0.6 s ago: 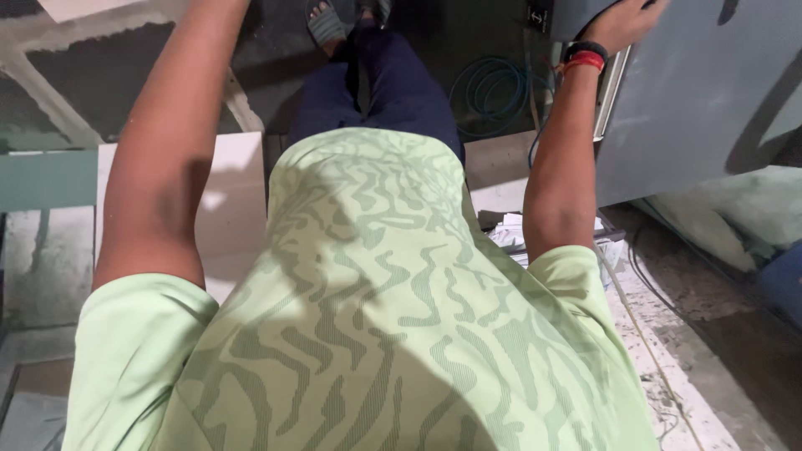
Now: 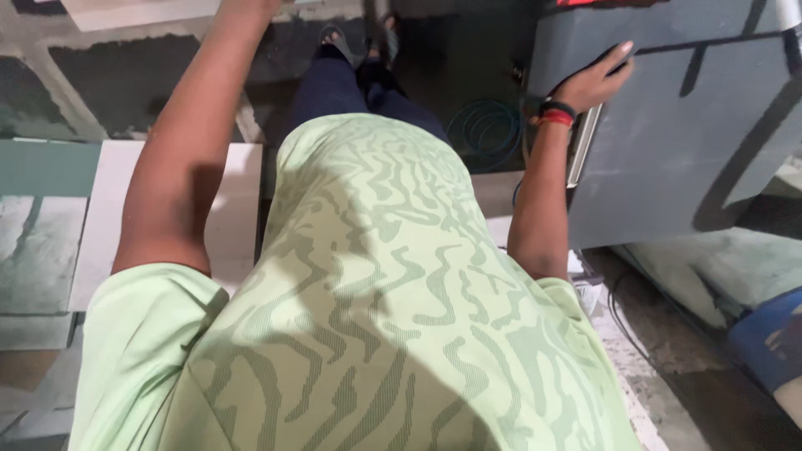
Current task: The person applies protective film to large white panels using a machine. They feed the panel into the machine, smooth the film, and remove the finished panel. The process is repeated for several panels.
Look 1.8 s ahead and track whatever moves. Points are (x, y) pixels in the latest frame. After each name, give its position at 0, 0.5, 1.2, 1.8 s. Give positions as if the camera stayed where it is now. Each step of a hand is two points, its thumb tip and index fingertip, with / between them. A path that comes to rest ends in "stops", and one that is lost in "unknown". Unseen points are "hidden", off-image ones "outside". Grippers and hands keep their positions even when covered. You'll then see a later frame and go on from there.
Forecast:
long aluminium fence with red clamp: (589, 4) outside outside outside
right hand: (646, 31)/(638, 33) (642, 20)/(644, 32) outside/(647, 12) outside/(637, 12)

